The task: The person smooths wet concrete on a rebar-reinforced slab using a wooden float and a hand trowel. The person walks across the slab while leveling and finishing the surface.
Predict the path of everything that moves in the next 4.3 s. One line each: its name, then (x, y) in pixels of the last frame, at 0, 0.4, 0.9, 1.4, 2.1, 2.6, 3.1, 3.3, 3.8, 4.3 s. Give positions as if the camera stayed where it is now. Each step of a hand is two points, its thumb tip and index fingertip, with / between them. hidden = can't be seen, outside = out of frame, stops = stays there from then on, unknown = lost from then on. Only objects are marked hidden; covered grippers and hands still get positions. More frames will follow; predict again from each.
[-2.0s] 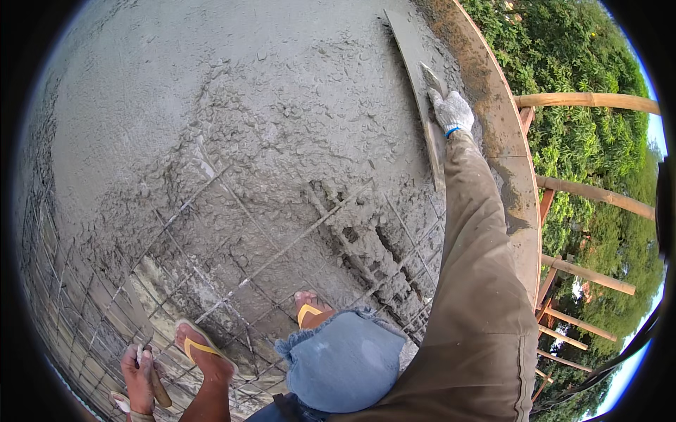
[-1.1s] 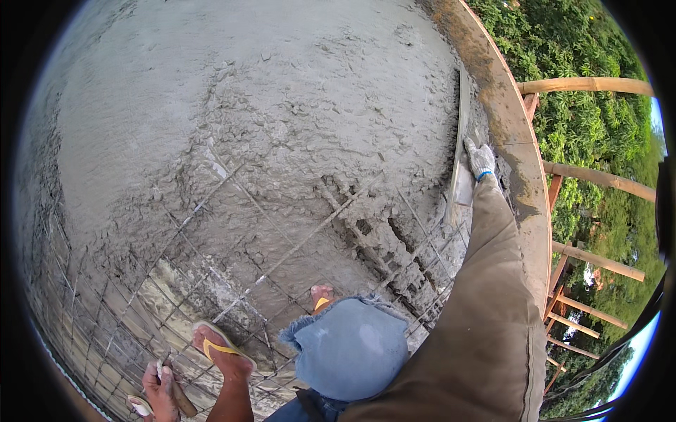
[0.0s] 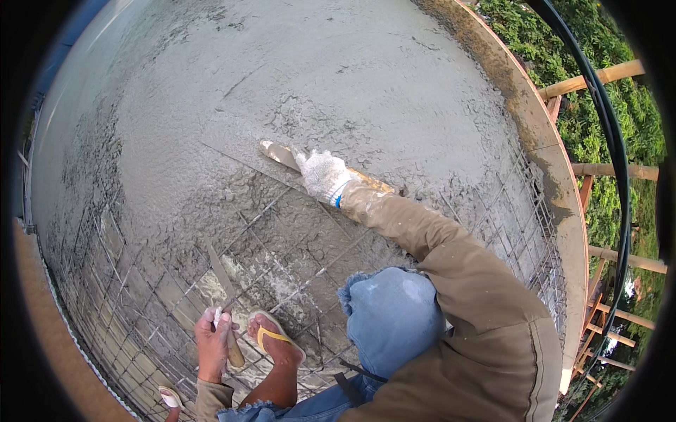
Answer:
long wooden float: (290, 161) (402, 118) (487, 145) (371, 64) (207, 154) (358, 82) (419, 89) (354, 64) (235, 101) (269, 80)
pointed hand trowel: (223, 306) (234, 309) (231, 319) (213, 343) (197, 325) (215, 328) (211, 337) (207, 334) (210, 326) (208, 321)
left hand: (226, 313)/(228, 310) (236, 317)/(237, 317) (234, 325)/(236, 327) (221, 346)/(224, 347) (199, 331)/(202, 328) (218, 334)/(219, 331) (214, 343)/(217, 341) (210, 340)/(214, 338) (212, 334)/(215, 331) (210, 331)/(215, 328)
right hand: (303, 176)/(297, 149) (410, 124)/(412, 102) (487, 149)/(506, 140) (369, 62)/(385, 42) (213, 154)/(198, 135) (366, 81)/(370, 57) (417, 84)/(437, 68) (348, 61)/(365, 41) (233, 89)/(236, 69) (268, 68)/(269, 50)

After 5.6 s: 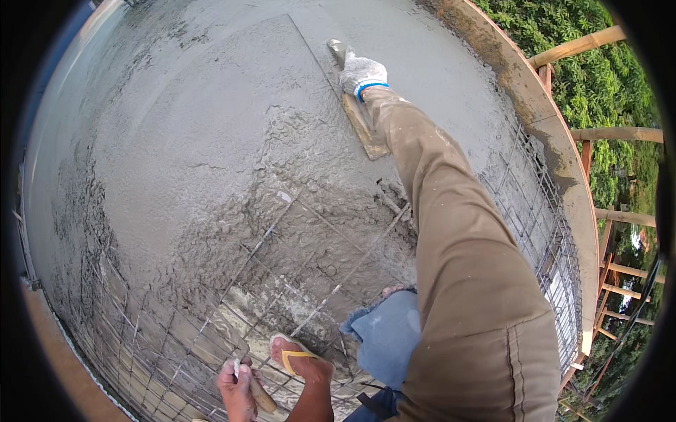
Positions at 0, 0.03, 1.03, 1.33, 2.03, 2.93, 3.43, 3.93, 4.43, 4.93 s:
long wooden float: (340, 80) (357, 79) (471, 118) (425, 96) (393, 28) (462, 72) (414, 31) (473, 84) (466, 78) (482, 105)
pointed hand trowel: (241, 359) (242, 357) (231, 312) (195, 301) (230, 283) (235, 277) (236, 271) (234, 277) (239, 274) (240, 274)
left hand: (246, 367)/(248, 364) (248, 367)/(250, 364) (234, 317)/(237, 318) (202, 297)/(206, 302) (232, 287)/(236, 290) (236, 281)/(238, 281) (237, 275)/(241, 278) (234, 284)/(228, 280) (239, 281)/(234, 275) (240, 281)/(236, 275)
right hand: (342, 69)/(347, 54) (363, 70)/(370, 52) (481, 153)/(493, 150) (455, 126)/(465, 115) (407, 37)/(420, 25) (474, 94)/(485, 77) (418, 33)/(427, 20) (482, 101)/(493, 86) (476, 90)/(486, 77) (493, 125)/(502, 112)

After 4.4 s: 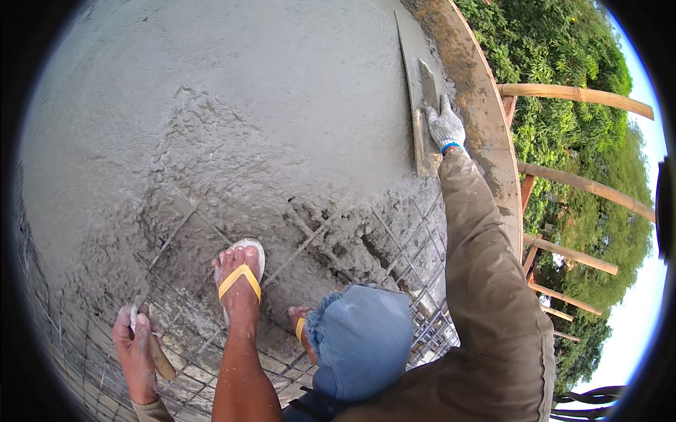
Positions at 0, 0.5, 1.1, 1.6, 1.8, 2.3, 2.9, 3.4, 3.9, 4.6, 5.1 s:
long wooden float: (423, 93) (432, 126) (425, 131) (277, 12) (312, 5) (404, 69) (429, 140) (316, 6) (125, 62) (339, 66) (426, 150)
pointed hand trowel: (138, 303) (139, 304) (137, 313) (147, 287) (145, 287) (150, 282) (143, 296) (148, 299) (142, 278) (137, 281) (126, 325)
left hand: (139, 314)/(134, 302) (140, 315)/(136, 302) (139, 323)/(140, 315) (150, 300)/(154, 297) (146, 299)/(149, 298) (152, 297)/(155, 292) (147, 308)/(151, 303) (153, 311)/(157, 306) (144, 290)/(152, 284) (139, 294)/(144, 283) (129, 336)/(133, 327)
right hand: (430, 108)/(446, 97) (438, 151)/(452, 138) (433, 160)/(448, 147) (294, 23)/(306, 6) (320, 12)/(335, 1) (409, 85)/(427, 75) (439, 162)/(452, 151) (321, 6)/(341, 0) (127, 69)/(138, 45) (351, 87)/(370, 63) (425, 161)/(441, 164)

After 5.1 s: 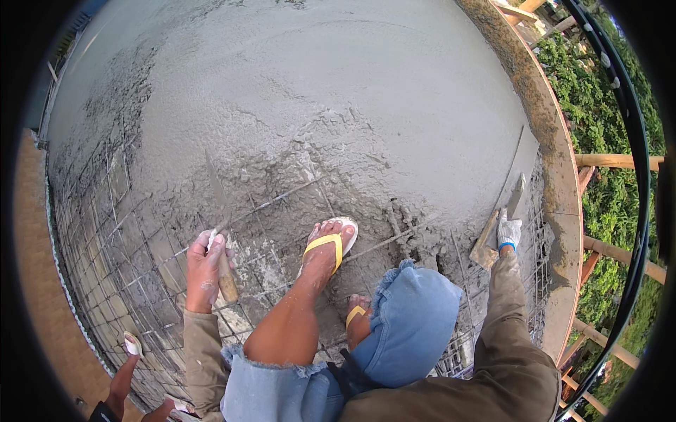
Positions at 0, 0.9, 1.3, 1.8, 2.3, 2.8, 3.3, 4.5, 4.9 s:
long wooden float: (507, 203) (348, 49) (182, 93) (141, 177) (286, 162) outside (472, 421) outside outside
pointed hand trowel: (220, 228) (177, 273) (160, 274) (159, 325) outside outside (131, 421) (74, 296) (173, 399)
left hand: (218, 236)/(224, 234) (178, 275)/(182, 275) (160, 276)/(164, 274) (162, 333)/(166, 334) outside outside outside (73, 313)/(63, 294) (161, 413)/(142, 401)
right hand: (504, 211)/(517, 219) (348, 52)/(369, 50) (195, 94)/(206, 76) (190, 190)/(190, 163) (327, 204)/(351, 200) (410, 318)/(385, 317) (466, 382)/(463, 377) outside outside

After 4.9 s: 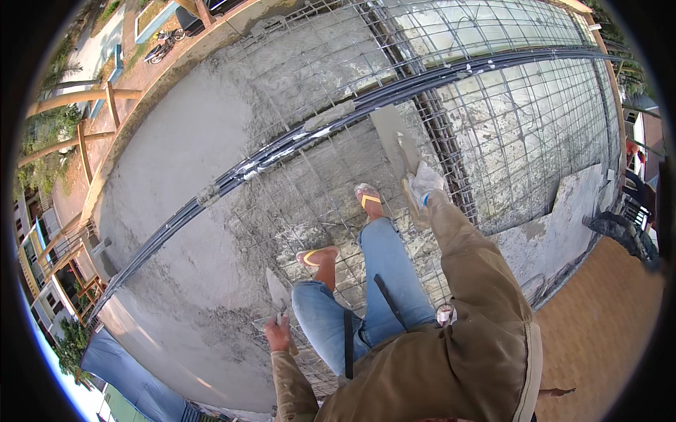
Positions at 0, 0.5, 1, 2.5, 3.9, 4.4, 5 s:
long wooden float: (404, 158) (394, 137) (394, 137) (357, 159) (319, 408) (305, 421) outside
pointed hand trowel: (280, 306) (327, 234) (355, 182) (367, 118) (264, 381) (286, 406) (271, 396)
left hand: (285, 316)/(283, 322) (334, 240)/(334, 245) (357, 196)/(350, 203) (368, 269)/(361, 268) (335, 399)/(336, 392) (319, 417)/(322, 410) outside
right hand: (410, 175)/(422, 171) (378, 177)/(384, 160) (362, 209)/(363, 212) (362, 148)/(365, 146) (285, 382)/(279, 375) (289, 404)/(283, 401) (266, 389)/(262, 388)

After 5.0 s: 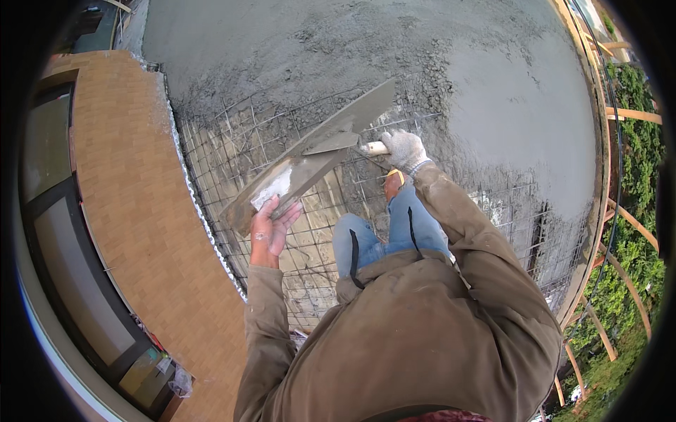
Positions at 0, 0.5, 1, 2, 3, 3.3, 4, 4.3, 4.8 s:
long wooden float: (308, 154) (268, 154) (235, 195) (217, 111) (232, 54) (235, 58) (265, 80) (274, 86) (295, 79)
pointed hand trowel: (349, 145) (344, 124) (266, 171) (349, 72) (261, 80) (305, 85) (335, 109) (358, 129) (375, 120)
left hand: (273, 196)/(279, 192) (235, 191)/(247, 187) (208, 229)/(221, 222) (184, 151)/(193, 147) (204, 66)/(212, 56) (209, 69)/(211, 51) (221, 93)/(227, 82) (216, 103)/(224, 94) (216, 98)/(233, 102)
right hand: (387, 152)/(386, 143) (361, 163)/(371, 154) (302, 186)/(303, 175) (346, 110)/(361, 108) (271, 125)/(284, 116) (314, 128)/(332, 124) (336, 159)/(355, 152) (350, 178)/(367, 173) (346, 155)/(361, 160)

